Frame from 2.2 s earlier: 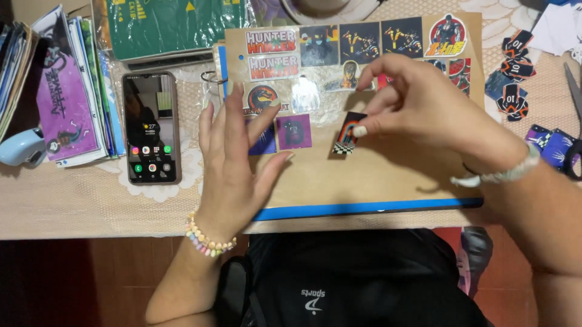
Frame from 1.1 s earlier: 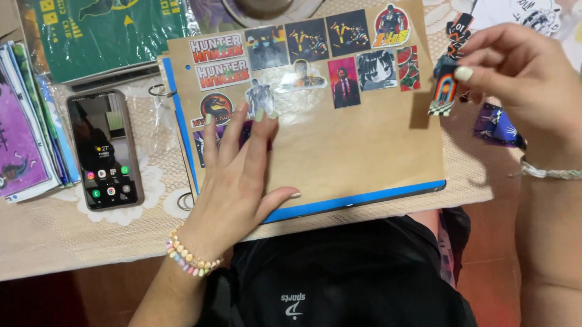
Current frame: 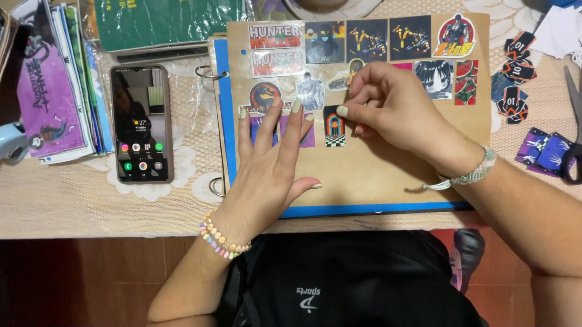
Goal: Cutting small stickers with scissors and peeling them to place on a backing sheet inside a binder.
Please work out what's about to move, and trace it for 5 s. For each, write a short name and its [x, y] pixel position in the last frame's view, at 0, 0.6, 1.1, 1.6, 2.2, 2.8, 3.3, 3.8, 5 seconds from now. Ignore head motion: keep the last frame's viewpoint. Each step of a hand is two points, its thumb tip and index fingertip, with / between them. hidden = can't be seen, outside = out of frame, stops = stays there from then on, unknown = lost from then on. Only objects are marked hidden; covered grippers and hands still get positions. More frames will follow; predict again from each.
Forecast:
rainbow arch sticker with checkered floor: [335, 126] [415, 66] [293, 160] [287, 166] stops
brown backing sheet with stickers: [358, 111] [354, 111] [381, 92] [380, 94] [383, 95] [387, 98] stops
left hand: [319, 185]/[299, 112] [280, 195]/[207, 110] [285, 187]/[230, 117] [282, 187]/[230, 124] [294, 177]/[234, 122] [292, 176]/[240, 118] [297, 245]/[325, 173] [360, 255]/[363, 128] [225, 160]/[101, 123]
right hand: [339, 108]/[352, 99] [427, 45]/[442, 33] [298, 143]/[308, 128] [290, 153]/[299, 142] [289, 154]/[302, 146] [287, 148]/[298, 128] [365, 160]/[360, 138] [403, 159]/[404, 137] [519, 76]/[546, 41]

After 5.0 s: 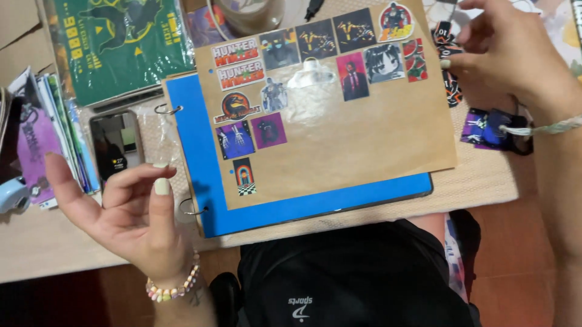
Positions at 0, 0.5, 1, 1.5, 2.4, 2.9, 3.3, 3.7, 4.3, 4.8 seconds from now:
brown backing sheet with stickers: [324, 105] [324, 105] [324, 105] [324, 105] [324, 105] [324, 105] [324, 105] [324, 105] [315, 101] [309, 105]
black number 10 jersey sticker: [448, 55] [513, 26] [322, 222] [322, 220] [288, 195] [290, 103] [297, 100] [294, 101] [260, 174] [268, 173]
left hand: [164, 179]/[54, 165] [172, 184]/[67, 170] [284, 241]/[291, 239] [303, 303]/[307, 277] [277, 206]/[250, 204] [266, 133]/[198, 43] [268, 157]/[235, 64] [271, 156]/[226, 64] [241, 181]/[233, 81] [244, 183]/[233, 81]
right hand: [450, 61]/[463, 26] [500, 43]/[517, 26] [340, 221]/[336, 212] [342, 210]/[333, 218] [301, 192]/[300, 176] [303, 103]/[304, 104] [307, 95]/[311, 90] [309, 96]/[316, 81] [271, 172]/[276, 170] [278, 173]/[281, 170]

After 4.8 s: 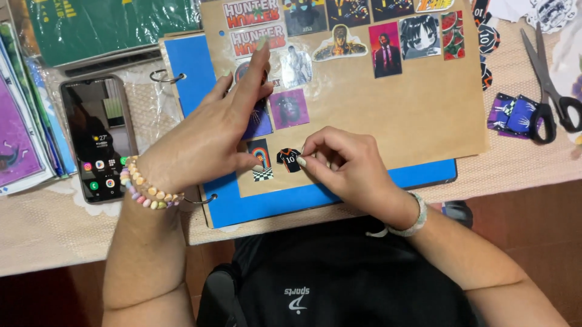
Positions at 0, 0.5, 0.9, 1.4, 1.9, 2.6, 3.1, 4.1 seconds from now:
black number 10 jersey sticker: [290, 160] [331, 77] [326, 79] [323, 92] [320, 95] [318, 97] [320, 97] [323, 80]
right hand: [301, 160]/[306, 157] [344, 73]/[351, 61] [344, 74]/[347, 57] [338, 88]/[346, 63] [337, 92]/[343, 69] [335, 93]/[338, 79] [333, 94]/[341, 70] [342, 79]/[350, 48]

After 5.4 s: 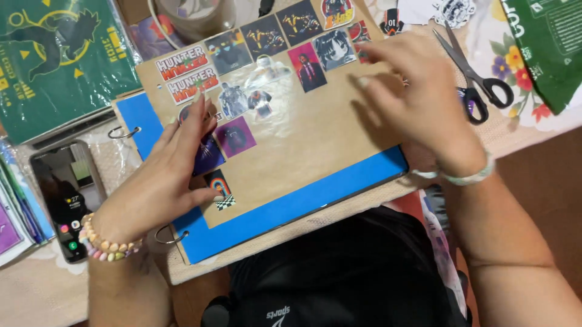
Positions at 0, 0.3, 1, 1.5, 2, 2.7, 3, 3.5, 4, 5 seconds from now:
small piece of clear tape: hidden hidden [330, 139] [303, 148] [323, 181] [331, 176] [311, 176] [285, 176] [300, 181] [275, 166]
left hand: [228, 200]/[205, 94] [251, 203]/[270, 119] [310, 235]/[336, 151] [270, 159]/[270, 155] [308, 188]/[315, 194] [318, 184]/[330, 202] [298, 203]/[302, 198] [277, 180]/[249, 155] [300, 182]/[290, 177] [263, 175]/[265, 174]
right hand: [357, 80]/[354, 52] [391, 98]/[389, 81] [335, 133]/[327, 126] [326, 148]/[317, 142] [343, 175]/[326, 171] [353, 166]/[336, 165] [331, 171]/[321, 169] [304, 181]/[296, 165] [326, 177]/[313, 181] [292, 170]/[293, 156]

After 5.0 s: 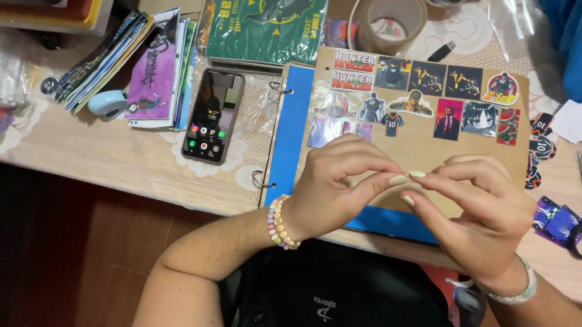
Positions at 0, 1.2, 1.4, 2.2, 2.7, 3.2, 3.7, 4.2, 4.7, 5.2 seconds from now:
black-handled scissors: [577, 227] outside outside [429, 228] [430, 220] [431, 217] [430, 228] [540, 232] [565, 233] outside
small piece of clear tape: [406, 175] [401, 192] [387, 187] [421, 173] [419, 173] [419, 171] hidden hidden hidden hidden
left hand: [401, 176]/[402, 176] [392, 193]/[399, 191] [383, 189]/[386, 183] [409, 173]/[410, 169] [410, 172]/[412, 167] [408, 169]/[413, 167] [405, 172]/[410, 139] [399, 172]/[389, 137] [384, 164]/[380, 138] [377, 167]/[376, 142]
right hand: [409, 187]/[421, 177] outside outside [397, 261]/[418, 236] [400, 253]/[419, 231] [401, 250]/[418, 226] [454, 280]/[414, 263] [505, 262]/[516, 212] [564, 169]/[576, 163] [531, 153]/[553, 139]

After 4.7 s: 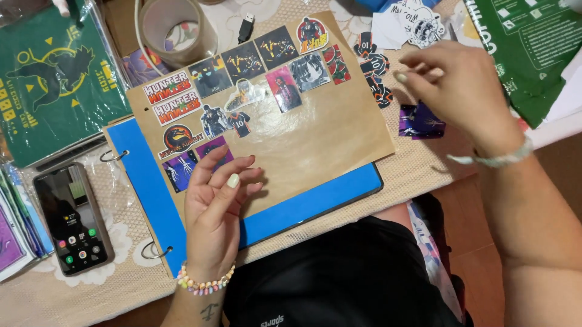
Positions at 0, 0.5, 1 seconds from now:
black number 10 jersey sticker: [375, 66] [372, 59] [384, 46]
black-handled scissors: [414, 141] [434, 128] [453, 115]
right hand: [401, 75]/[407, 64] [375, 72]/[384, 51] [381, 52]/[381, 44]

